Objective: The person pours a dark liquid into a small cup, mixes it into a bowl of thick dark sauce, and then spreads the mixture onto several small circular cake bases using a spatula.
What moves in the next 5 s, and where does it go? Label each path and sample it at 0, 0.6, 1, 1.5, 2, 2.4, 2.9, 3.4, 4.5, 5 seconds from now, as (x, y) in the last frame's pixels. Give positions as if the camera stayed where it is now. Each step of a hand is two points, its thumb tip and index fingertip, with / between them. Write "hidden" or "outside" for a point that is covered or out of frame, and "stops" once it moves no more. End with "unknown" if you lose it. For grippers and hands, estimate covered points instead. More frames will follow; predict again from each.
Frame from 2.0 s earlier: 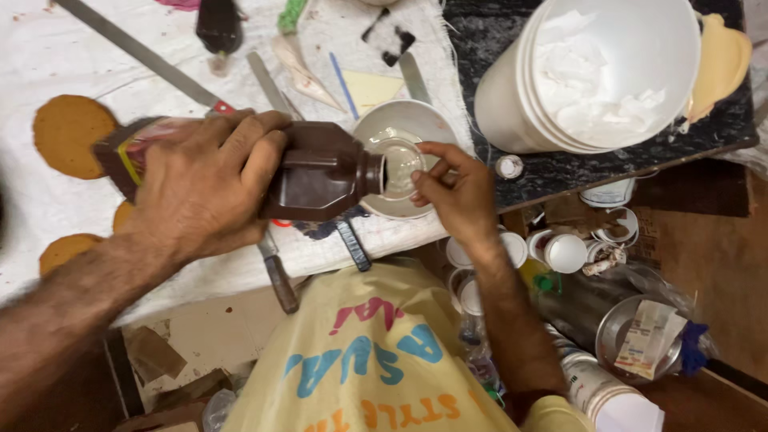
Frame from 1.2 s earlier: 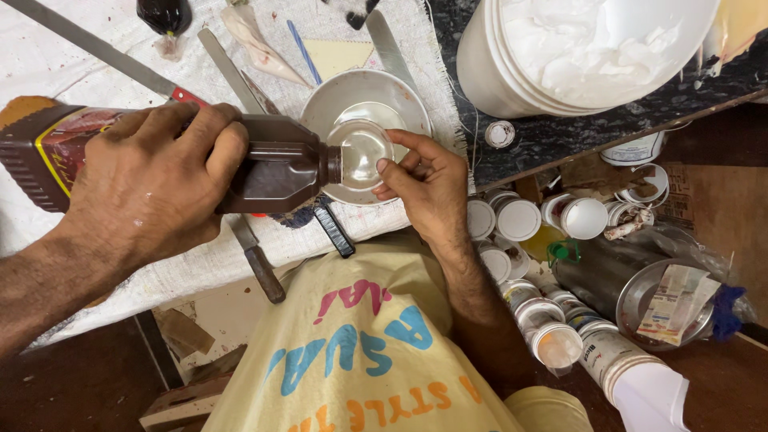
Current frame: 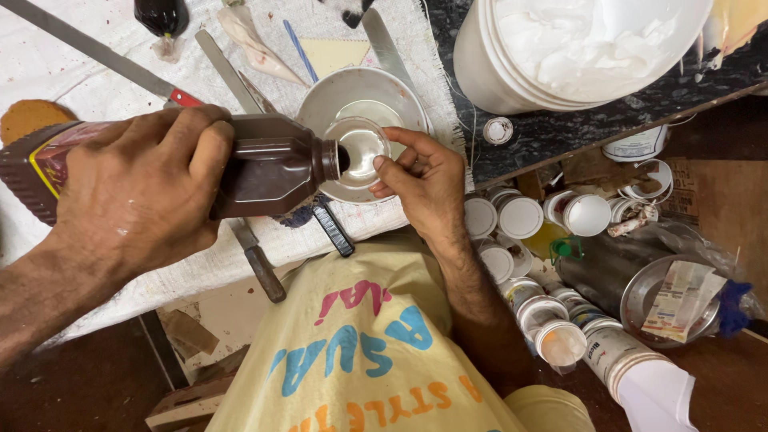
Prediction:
brown chocolate syrup bottle: (170, 167) (177, 165) (179, 163) (207, 178) (249, 197) (265, 194) (264, 190) (286, 207) (242, 267) (201, 278)
small clear plastic cup: (358, 151) (360, 151) (360, 149) (357, 150) (363, 147) (378, 148) (389, 144) (401, 121) (314, 181) (314, 181)
left hand: (206, 183)/(212, 124) (207, 178)/(202, 128) (204, 177)/(197, 127) (210, 195)/(183, 135) (252, 232)/(219, 144) (260, 241)/(237, 156) (271, 232)/(236, 160) (306, 247)/(247, 182) (272, 301)/(207, 245) (239, 301)/(167, 261)
right hand: (378, 162)/(382, 132) (382, 163)/(384, 133) (383, 160)/(385, 130) (381, 160)/(382, 132) (385, 160)/(387, 131) (407, 160)/(410, 127) (413, 159)/(411, 133) (407, 151)/(411, 152) (252, 293)/(223, 263) (283, 233)/(273, 195)

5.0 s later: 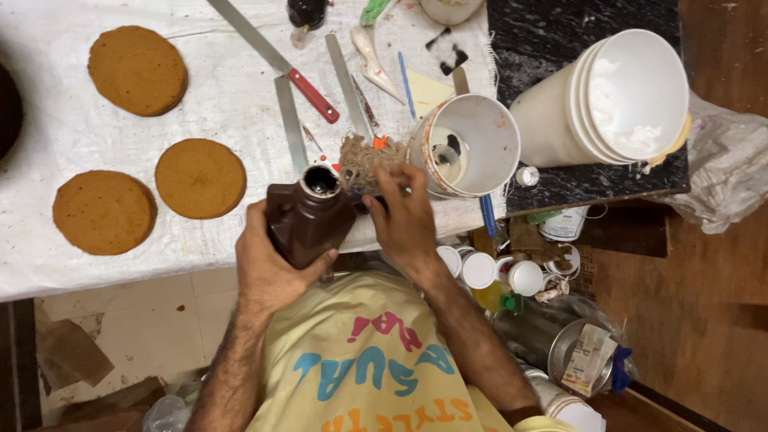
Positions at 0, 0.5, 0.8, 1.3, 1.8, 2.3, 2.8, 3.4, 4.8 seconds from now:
brown chocolate syrup bottle: (307, 221) (292, 234) (325, 232) (367, 244) (356, 274) (346, 281) (314, 289) (327, 294) outside
white bottle cap: (528, 176) (528, 176) (539, 175) (461, 252) (410, 263) (387, 272) (362, 282) (369, 288) outside
left hand: (334, 250)/(282, 198) (317, 260)/(263, 214) (342, 261)/(295, 213) (369, 271)/(351, 210) (357, 290)/(354, 234) (354, 290)/(347, 238) (346, 298)/(324, 242) (333, 311)/(332, 258) (630, 3)/outside
right hand: (370, 204)/(379, 169) (373, 216)/(392, 197) (526, 175)/(554, 175) (450, 271)/(476, 228) (420, 297)/(391, 268) (340, 188)/(345, 174) (389, 315)/(343, 288) (365, 310)/(378, 258) (562, 279)/(562, 249)

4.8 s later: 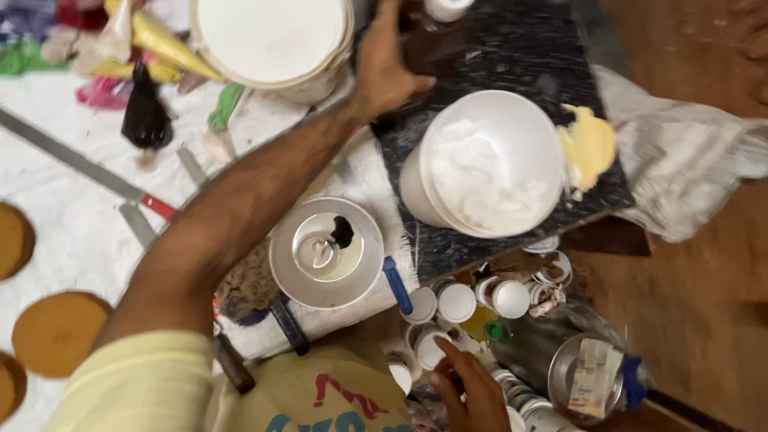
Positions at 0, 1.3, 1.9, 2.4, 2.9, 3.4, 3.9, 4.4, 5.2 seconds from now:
brown chocolate syrup bottle: (432, 38) (381, 88) stops
small clear plastic cup: (317, 251) hidden (246, 279) (116, 298) (124, 322) (172, 303) (73, 291) (160, 278) (159, 290)
small stained white mixing bucket: (326, 252) (308, 262) (246, 284) (199, 291) (183, 303) (174, 295) (186, 280) (198, 278) (191, 279)
white bottle cap: (448, 6) hidden (371, 60) stops
left hand: (439, 73)/(413, 1) (285, 320)/(250, 269) (231, 348)/(175, 306) (177, 359)/(137, 311) (165, 364)/(112, 324) (174, 363)/(118, 323) (169, 340)/(122, 304) (179, 343)/(136, 301) (173, 339)/(125, 301)
right hand: (436, 372)/(439, 332) (309, 263)/(307, 254) (246, 277)/(239, 259) (140, 300)/(131, 272) (156, 324)/(132, 325) (166, 300)/(160, 283) (104, 291)/(87, 272) (196, 293)/(186, 293) (185, 286)/(184, 261)

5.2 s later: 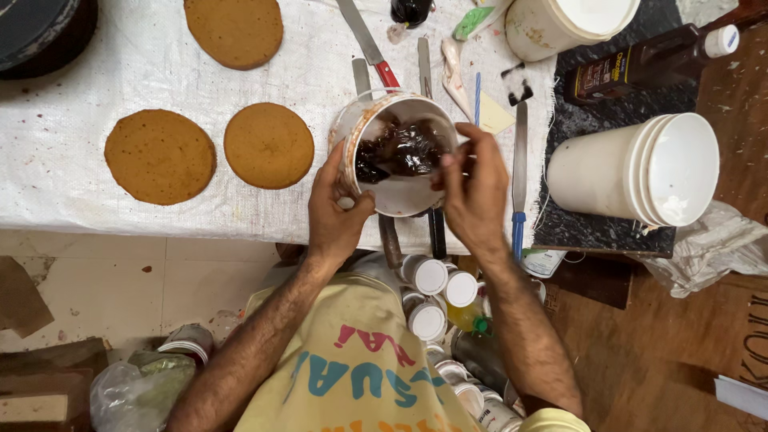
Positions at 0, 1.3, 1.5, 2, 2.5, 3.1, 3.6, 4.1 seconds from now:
small clear plastic cup: (420, 145) (408, 172) (406, 175) (482, 125) (459, 129) (451, 138) (446, 143) hidden
small stained white mixing bucket: (395, 151) (407, 173) (408, 169) (387, 154) (387, 158) (407, 173) (392, 155) (389, 154)
left hand: (369, 198)/(344, 144) (390, 234)/(375, 179) (389, 230)/(371, 175) (360, 203)/(327, 153) (360, 210)/(324, 158) (388, 235)/(371, 180) (366, 207)/(335, 153) (361, 208)/(329, 155)
right hand: (448, 152)/(455, 130) (396, 185)/(393, 171) (400, 171)/(397, 155) (511, 133)/(522, 106) (480, 172)/(473, 161) (391, 176)/(390, 161) (476, 154)/(487, 126) unknown

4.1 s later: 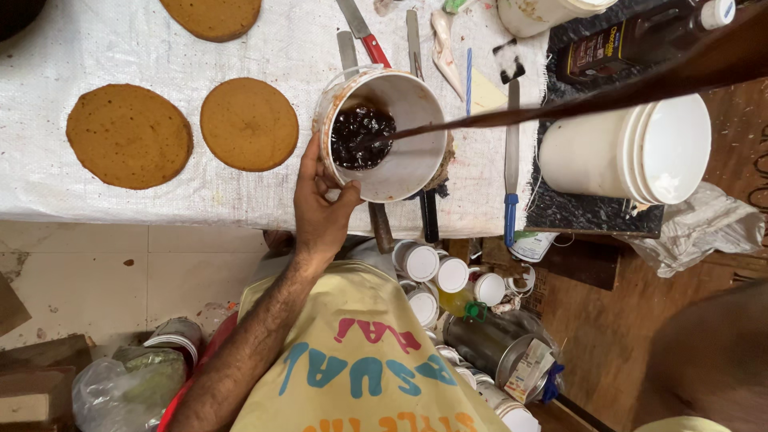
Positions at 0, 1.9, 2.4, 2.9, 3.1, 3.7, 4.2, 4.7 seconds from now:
small clear plastic cup: hidden hidden (408, 132) (408, 164) (417, 131) (412, 131) (408, 131) (447, 124)
small stained white mixing bucket: (383, 133) (394, 137) (399, 152) (411, 153) (398, 141) (389, 130) (398, 154) (406, 152)
left hand: (353, 190)/(319, 134) (368, 190)/(334, 136) (380, 208)/(353, 153) (395, 215)/(376, 159) (376, 194)/(345, 141) (360, 183)/(325, 131) (378, 212)/(345, 160) (386, 221)/(368, 167)

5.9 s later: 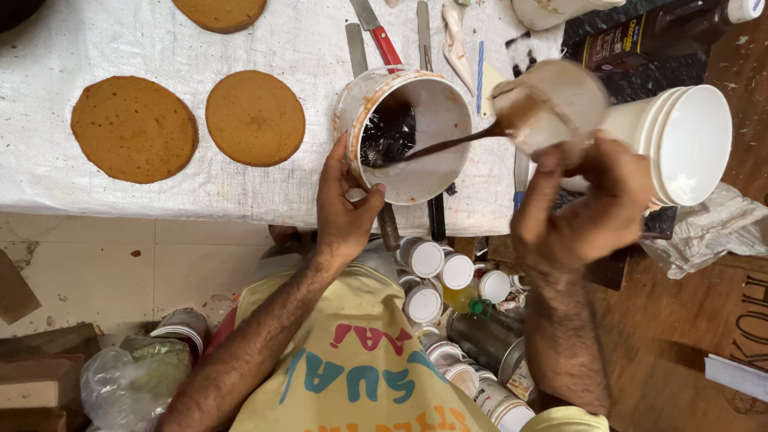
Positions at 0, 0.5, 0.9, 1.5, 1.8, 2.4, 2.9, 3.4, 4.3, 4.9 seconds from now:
small clear plastic cup: (551, 109) (444, 133) (401, 143) (535, 101) (618, 88) hidden hidden (443, 110) (263, 43) (264, 15)
small stained white mixing bucket: (403, 133) (407, 140) (412, 141) (401, 126) (401, 129) (410, 144) (427, 143) (386, 91) (281, 104) (281, 104)
left hand: (379, 191)/(347, 137) (386, 203)/(362, 149) (390, 205)/(365, 149) (377, 183)/(341, 132) (378, 185)/(341, 133) (392, 206)/(365, 150) (404, 208)/(385, 153) (376, 134)/(341, 104) (282, 152)/(197, 99) (294, 158)/(216, 88)
right hand: (561, 143)/(595, 133) (413, 149)/(402, 129) (409, 147)/(414, 124) (555, 126)/(591, 111) (634, 133)/(684, 124) (414, 143)/(410, 133) (413, 144)/(406, 132) (469, 116)/(466, 83) (288, 44)/(282, 11) (289, 18)/outside

